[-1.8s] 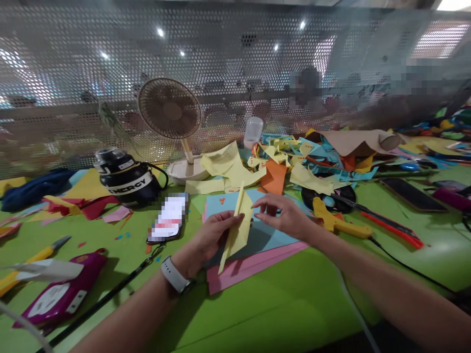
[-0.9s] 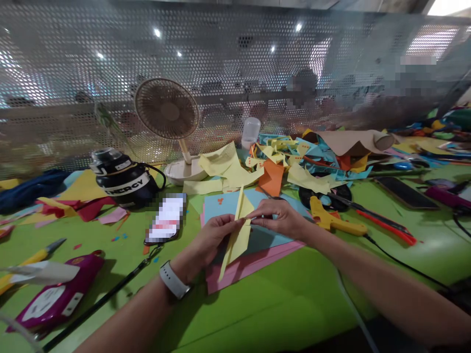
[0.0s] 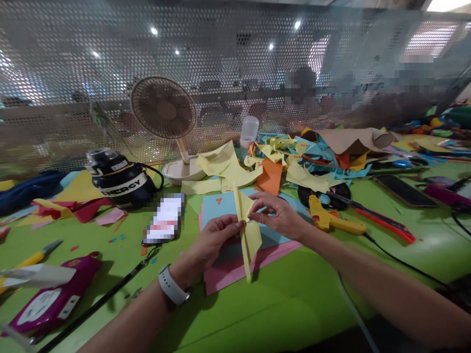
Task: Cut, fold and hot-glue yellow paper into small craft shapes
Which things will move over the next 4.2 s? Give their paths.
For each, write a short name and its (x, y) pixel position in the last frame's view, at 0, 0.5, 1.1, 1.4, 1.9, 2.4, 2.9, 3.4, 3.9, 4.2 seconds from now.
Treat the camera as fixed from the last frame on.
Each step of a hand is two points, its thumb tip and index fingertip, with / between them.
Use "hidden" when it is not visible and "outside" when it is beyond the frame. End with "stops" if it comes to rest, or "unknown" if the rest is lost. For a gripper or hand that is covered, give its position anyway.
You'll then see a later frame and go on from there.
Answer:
folded yellow paper shape: (247, 229) (248, 231) (249, 232) (251, 230) (250, 231) (251, 231) (249, 234) (247, 238) stops
right hand: (250, 217)/(252, 216) (251, 218)/(251, 221) (246, 214)/(251, 216) (249, 213)/(252, 215) (247, 216)/(248, 201) (249, 213)/(248, 200) (242, 221)/(253, 222) (247, 211)/(256, 224) (242, 219)/(253, 228) (246, 217)/(256, 228)

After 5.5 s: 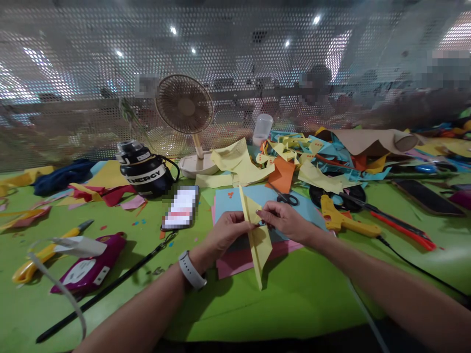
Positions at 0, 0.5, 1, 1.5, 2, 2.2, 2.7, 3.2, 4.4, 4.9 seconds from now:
folded yellow paper shape: (255, 230) (257, 231) (250, 227) (255, 222) (252, 217) stops
left hand: (260, 226)/(261, 224) (258, 227)/(254, 229) (256, 221)/(252, 227) (254, 221)/(251, 226) (256, 217)/(250, 224) (255, 214)/(251, 222) (254, 214)/(248, 223) (253, 216)/(249, 222) (259, 215)/(250, 226) (259, 216)/(252, 225)
right hand: (254, 214)/(266, 222) (255, 223)/(261, 226) (256, 217)/(262, 226) (259, 210)/(268, 218) (255, 220)/(263, 221) (258, 215)/(256, 217) (262, 222)/(253, 217) (262, 228)/(256, 223) (264, 216)/(266, 222) (256, 224)/(261, 231)

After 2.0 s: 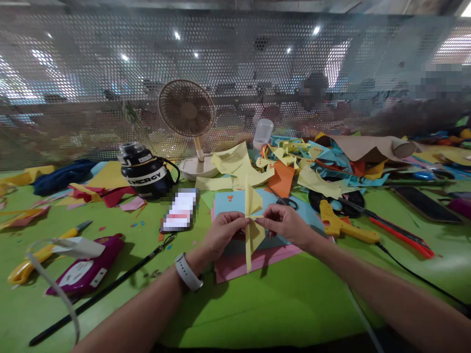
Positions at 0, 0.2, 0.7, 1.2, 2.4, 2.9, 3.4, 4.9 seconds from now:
right hand: (254, 224)/(263, 225) (258, 219)/(256, 220) (261, 226)/(253, 221) (261, 232)/(255, 227) (263, 220)/(266, 226) (256, 228)/(260, 235) (255, 228)/(263, 235) (259, 231)/(261, 236)

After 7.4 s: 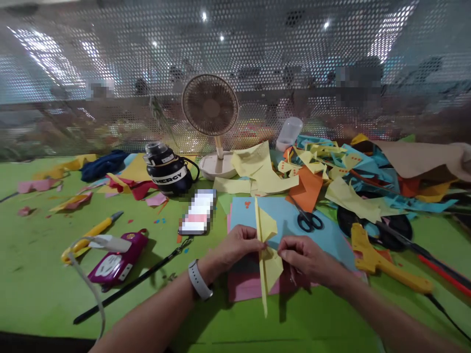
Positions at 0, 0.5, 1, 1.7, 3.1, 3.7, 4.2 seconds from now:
folded yellow paper shape: (266, 247) (266, 245) (265, 246) (267, 247) (268, 261) (279, 234) (264, 237)
left hand: (271, 248)/(266, 253) (266, 246)/(260, 252) (269, 247)/(262, 252) (270, 247)/(259, 253) (274, 258)/(264, 260) (249, 218)/(252, 215) (272, 234)/(270, 235)
right hand: (278, 256)/(282, 262) (277, 254)/(282, 261) (277, 256)/(281, 263) (278, 257)/(281, 264) (294, 240)/(289, 239) (283, 236)/(284, 234) (269, 249)/(275, 238)

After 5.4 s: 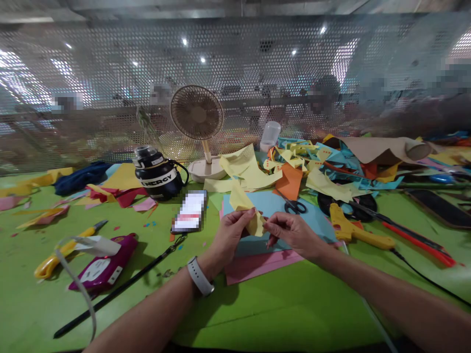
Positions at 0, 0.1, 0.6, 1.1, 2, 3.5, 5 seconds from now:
left hand: (259, 211)/(260, 217) (258, 211)/(260, 216) (258, 215)/(258, 218) (261, 215)/(262, 218) (265, 218)/(267, 219) (268, 222)/(268, 223) (262, 218)/(260, 217)

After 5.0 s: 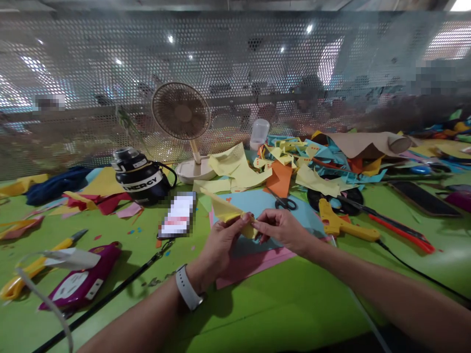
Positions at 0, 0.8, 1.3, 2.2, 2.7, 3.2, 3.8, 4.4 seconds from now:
folded yellow paper shape: (237, 218) (237, 216) (234, 215) (236, 215) (253, 220) (241, 205) (236, 209) (246, 217)
left hand: (251, 217)/(249, 216) (249, 215)/(250, 216) (255, 220)/(251, 222) (254, 219)/(251, 223) (267, 247)/(267, 252) (236, 214)/(234, 213) (237, 204)/(236, 210) (249, 215)/(246, 225)
right hand: (251, 224)/(255, 229) (252, 231)/(257, 234) (251, 230)/(255, 235) (251, 233)/(259, 243) (254, 227)/(263, 229) (268, 206)/(273, 213) (265, 218)/(258, 206) (256, 239)/(254, 241)

